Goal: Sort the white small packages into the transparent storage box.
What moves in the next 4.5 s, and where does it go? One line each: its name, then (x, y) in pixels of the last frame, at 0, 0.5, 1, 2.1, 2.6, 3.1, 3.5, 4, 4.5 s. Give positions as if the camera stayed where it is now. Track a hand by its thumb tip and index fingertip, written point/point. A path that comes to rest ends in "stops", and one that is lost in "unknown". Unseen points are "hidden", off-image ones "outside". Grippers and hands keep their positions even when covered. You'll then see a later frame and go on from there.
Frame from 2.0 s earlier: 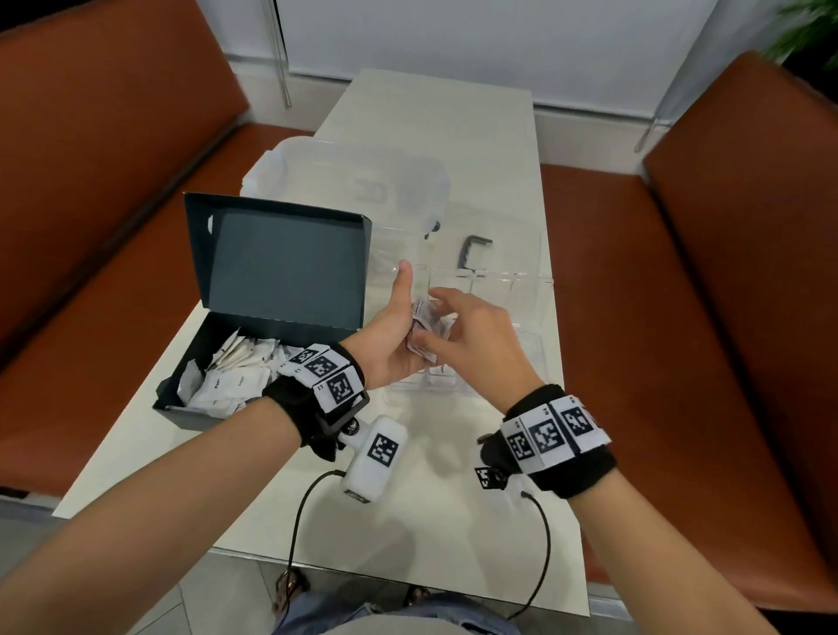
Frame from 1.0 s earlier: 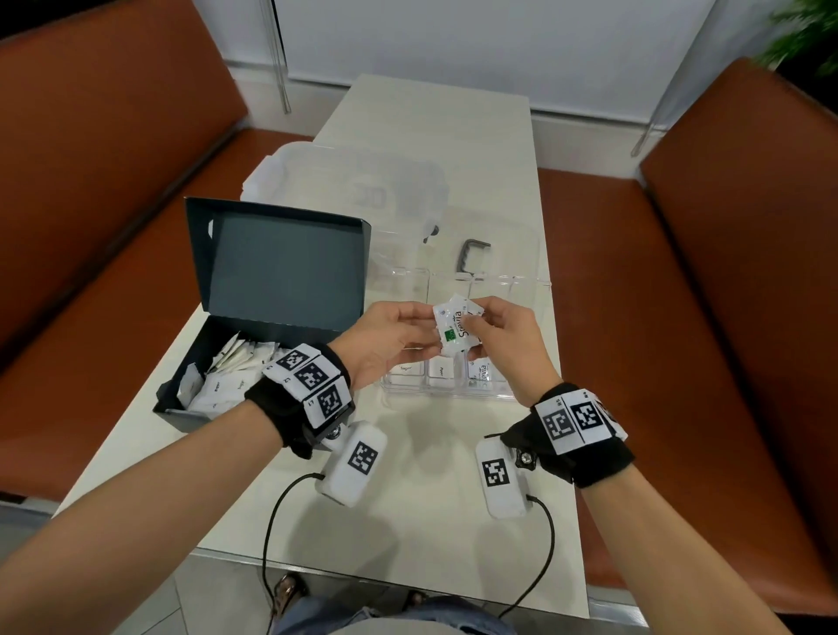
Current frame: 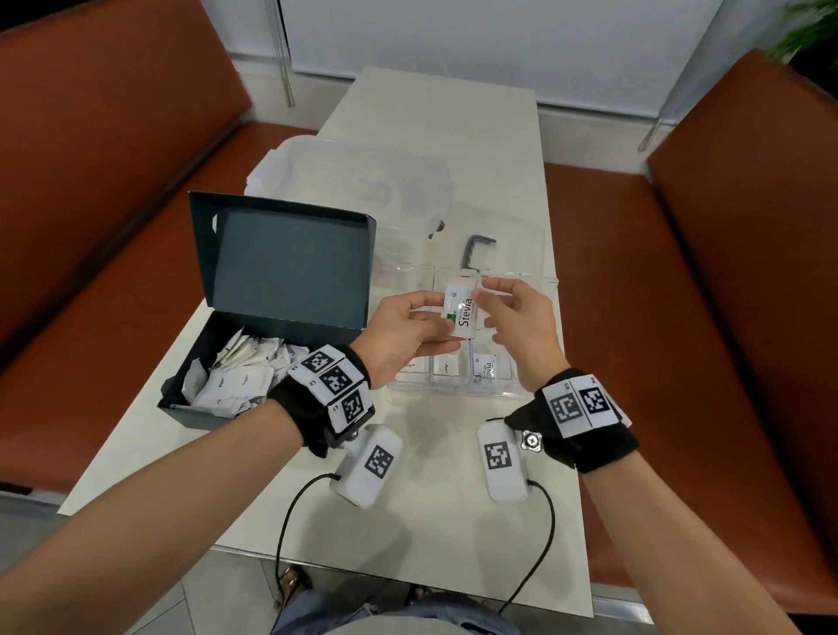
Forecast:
white Stevia packet with green mark: (460, 312) (485, 356) (481, 362) (486, 365) hidden hidden hidden hidden hidden
bunch of small white packets: hidden hidden hidden hidden hidden (265, 370) (274, 370) (256, 342) (215, 309)
left hand: (453, 328)/(457, 308) (449, 321)/(455, 319) (440, 322)/(448, 322) (423, 371)/(435, 361) (323, 333)/(330, 329) (239, 405)/(273, 353) (259, 385)/(272, 348) (236, 343)/(241, 338) (208, 307)/(223, 303)
right hand: (475, 289)/(482, 281) (497, 334)/(486, 336) (494, 355)/(480, 343) (491, 368)/(478, 348) (375, 303)/(365, 291) (276, 381)/(290, 370) (264, 383)/(275, 370) (287, 362)/(290, 329) (224, 308)/(228, 312)

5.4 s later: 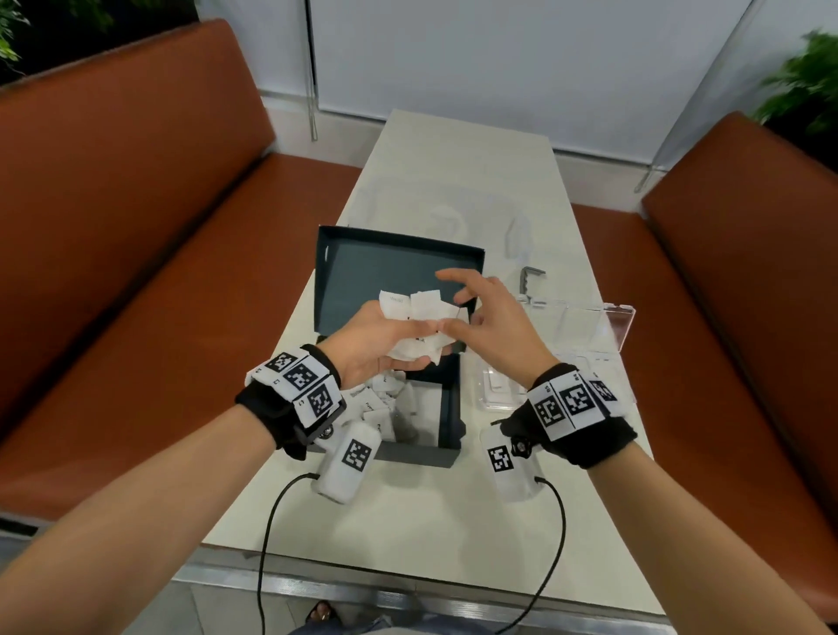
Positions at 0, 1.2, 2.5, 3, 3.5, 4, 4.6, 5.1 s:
bunch of small white packets: (419, 323) (503, 315) (502, 315) (497, 317) stops
small white packet: hidden (545, 306) (559, 317) (539, 362) stops
left hand: (438, 325)/(439, 311) (532, 320)/(520, 301) (521, 303)/(511, 303) (514, 305)/(506, 305) stops
right hand: (440, 319)/(439, 278) (539, 315)/(541, 290) (566, 310)/(566, 303) (541, 344)/(533, 344) (536, 356)/(540, 359) (544, 351)/(537, 352) (533, 384)/(533, 374) (541, 347)/(538, 346)

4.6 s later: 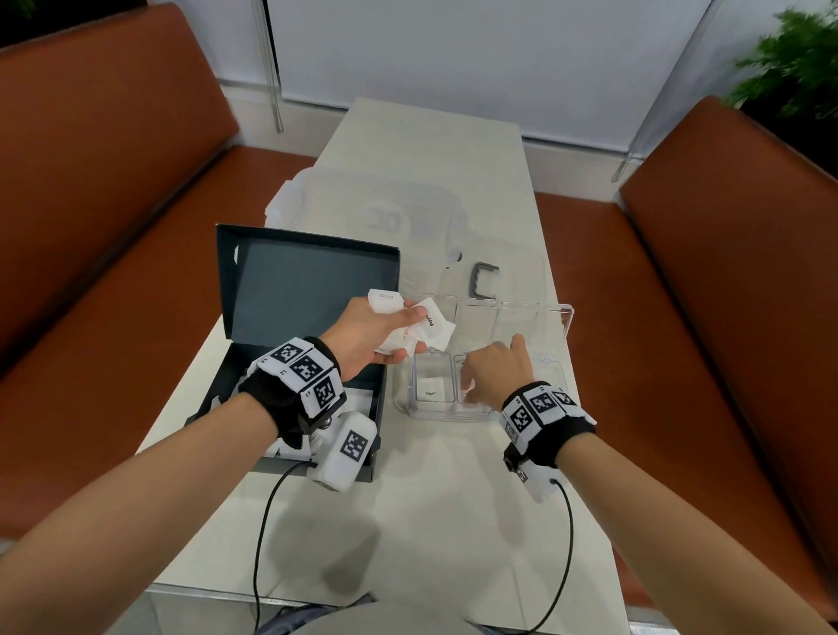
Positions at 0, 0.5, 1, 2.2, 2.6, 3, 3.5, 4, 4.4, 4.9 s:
small white packet: (435, 323) (436, 324) (460, 324) (493, 354) (473, 366) (470, 367) (468, 373) hidden hidden hidden
left hand: (427, 310)/(421, 310) (428, 312)/(420, 312) (446, 324)/(444, 309) (439, 329)/(440, 314) (440, 330)/(443, 315) (439, 332)/(442, 315) stops
right hand: (467, 389)/(469, 378) (467, 350)/(466, 349) (469, 320)/(472, 318) (500, 350)/(494, 363) (489, 354)/(476, 353) (488, 358)/(471, 354) (477, 359)/(470, 353) (476, 391)/(475, 380) (466, 390)/(462, 381) (465, 393)/(463, 381)

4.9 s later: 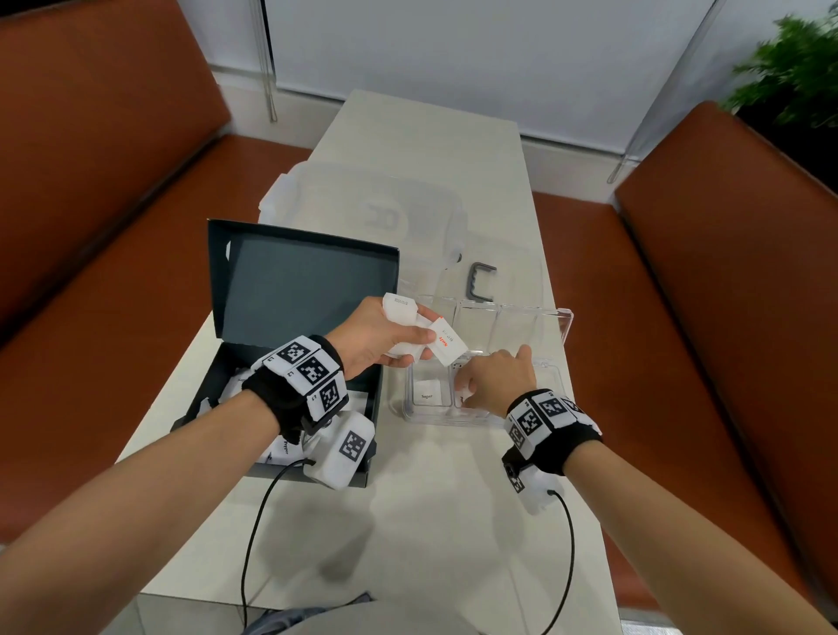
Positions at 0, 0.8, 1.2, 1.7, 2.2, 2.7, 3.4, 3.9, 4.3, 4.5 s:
bunch of small white packets: (409, 326) (429, 323) (451, 333) (460, 338) (463, 339) (478, 338) (441, 332) (388, 344) (376, 347) (377, 350)
white packet with orange print: (446, 342) (475, 335) (559, 370) (537, 396) (541, 403) (541, 403) (541, 403) hidden hidden hidden
small white packet: hidden hidden hidden hidden hidden hidden (494, 336) (444, 346) (426, 384) (426, 386)
left hand: (434, 338)/(436, 323) (466, 337)/(464, 321) (484, 350)/(483, 333) (491, 356)/(489, 339) (496, 324)/(491, 334) (487, 341)/(504, 335) (471, 322)/(465, 314) (417, 340)/(412, 336) (402, 342)/(399, 337) (403, 345)/(398, 341)
right hand: (461, 397)/(459, 385) (477, 321)/(469, 311) (566, 355)/(559, 359) (532, 395)/(527, 390) (539, 353)/(529, 356) (493, 323)/(496, 325) (501, 341)/(486, 314) (457, 327)/(453, 324) (438, 368)/(425, 368) (430, 383)/(419, 364)

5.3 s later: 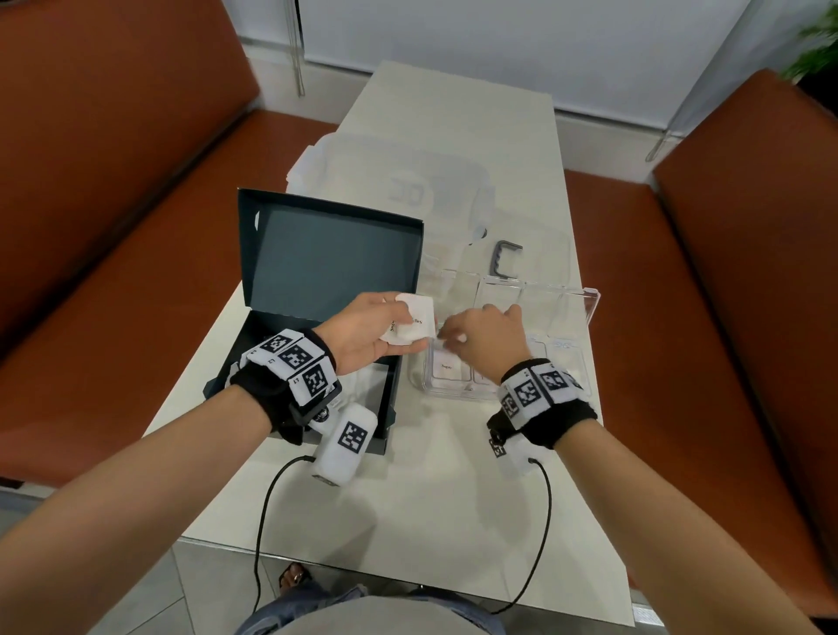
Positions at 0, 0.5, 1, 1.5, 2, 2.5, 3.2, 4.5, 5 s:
bunch of small white packets: (407, 321) (432, 312) (420, 313) (401, 321) (405, 323) (405, 322) (492, 327) (438, 352) (437, 352)
small white packet: (416, 317) (478, 300) (469, 328) (446, 358) (445, 362) (449, 365) (456, 369) hidden hidden
left hand: (414, 318)/(427, 306) (470, 308)/(458, 302) (453, 308)/(449, 309) (428, 318)/(430, 316) (433, 312)/(435, 315) (415, 277)/(432, 300) (492, 326)/(485, 316) (434, 375)/(429, 363) (438, 378)/(431, 364)
right hand: (446, 336)/(439, 334) (489, 301)/(493, 300) (472, 311)/(466, 304) (450, 346)/(455, 343) (457, 355)/(449, 351) (444, 367)/(441, 360) (507, 329)/(509, 324) (449, 368)/(444, 354) (450, 369)/(443, 357)

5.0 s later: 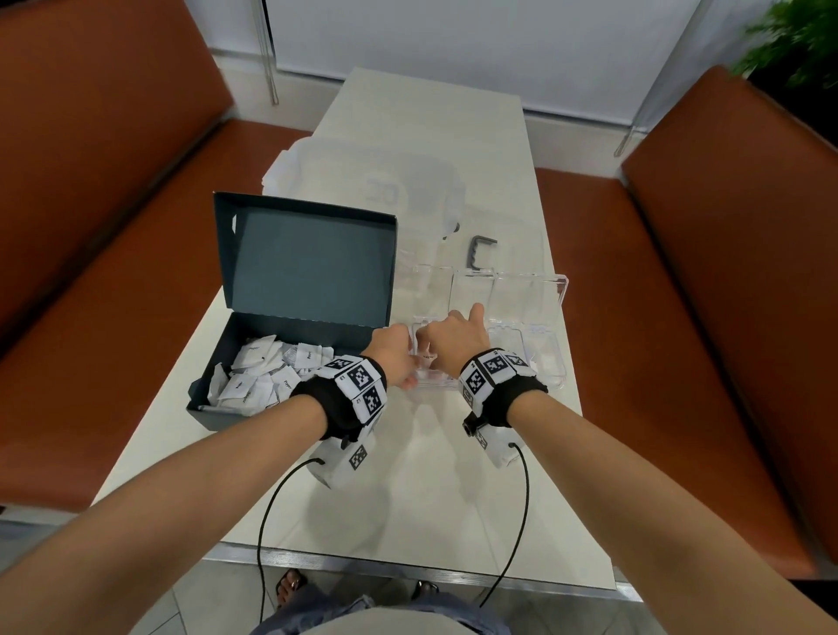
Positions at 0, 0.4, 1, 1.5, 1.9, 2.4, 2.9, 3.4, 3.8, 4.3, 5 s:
handful of small white packets: hidden hidden (293, 372) (301, 364) (271, 369) (281, 352) (282, 331) (289, 325) (313, 319) (382, 317) (456, 314)
white packet with fine print: hidden hidden hidden hidden hidden (311, 389) (340, 318) (326, 297) (331, 298) (424, 305) (517, 330)
left hand: (419, 368)/(412, 356) (372, 315)/(371, 311) (268, 411)/(292, 368) (278, 410)/(295, 372) (279, 374)/(268, 363) (281, 337)/(266, 342) (268, 319)/(298, 309) (284, 278)/(323, 299) (326, 293)/(339, 303) (413, 280)/(417, 306) (490, 301)/(482, 321)
right hand: (431, 359)/(424, 349) (399, 300)/(390, 301) (309, 398)/(314, 382) (290, 408)/(306, 385) (277, 404)/(297, 383) (325, 372)/(327, 374) (347, 347)/(342, 346) (317, 331)/(309, 321) (337, 305)/(342, 308) (439, 310)/(428, 296) (525, 315)/(520, 316)

